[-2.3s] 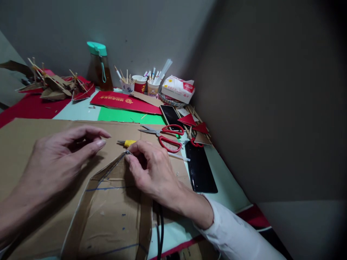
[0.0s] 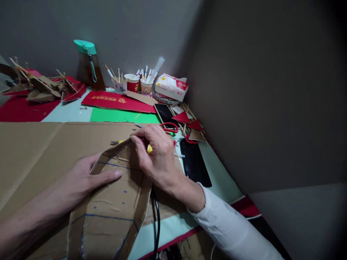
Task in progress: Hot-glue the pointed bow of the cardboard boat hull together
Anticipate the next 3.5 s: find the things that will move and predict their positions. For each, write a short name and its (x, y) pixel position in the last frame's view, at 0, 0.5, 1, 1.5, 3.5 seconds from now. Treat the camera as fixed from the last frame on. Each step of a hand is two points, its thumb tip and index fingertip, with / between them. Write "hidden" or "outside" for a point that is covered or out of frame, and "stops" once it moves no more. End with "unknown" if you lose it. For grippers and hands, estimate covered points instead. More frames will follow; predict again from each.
cardboard boat hull: (111, 200) (109, 206) (114, 201) (116, 193) (105, 195)
left hand: (125, 172)/(127, 155) (121, 164)/(120, 167) (128, 169)/(129, 157) (125, 171)/(124, 149) unknown
right hand: (135, 136)/(133, 143) (128, 142)/(123, 151) (132, 137)/(127, 142) (140, 136)/(124, 129) (116, 156)/(116, 155)

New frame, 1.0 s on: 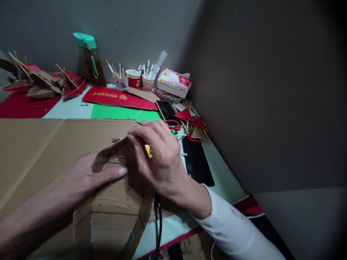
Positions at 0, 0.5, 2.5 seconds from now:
cardboard boat hull: (114, 200) (116, 192) (105, 194)
left hand: (129, 167)/(130, 155) (126, 170)/(125, 147) unknown
right hand: (133, 135)/(127, 140) (141, 134)/(124, 127) (117, 155)/(117, 153)

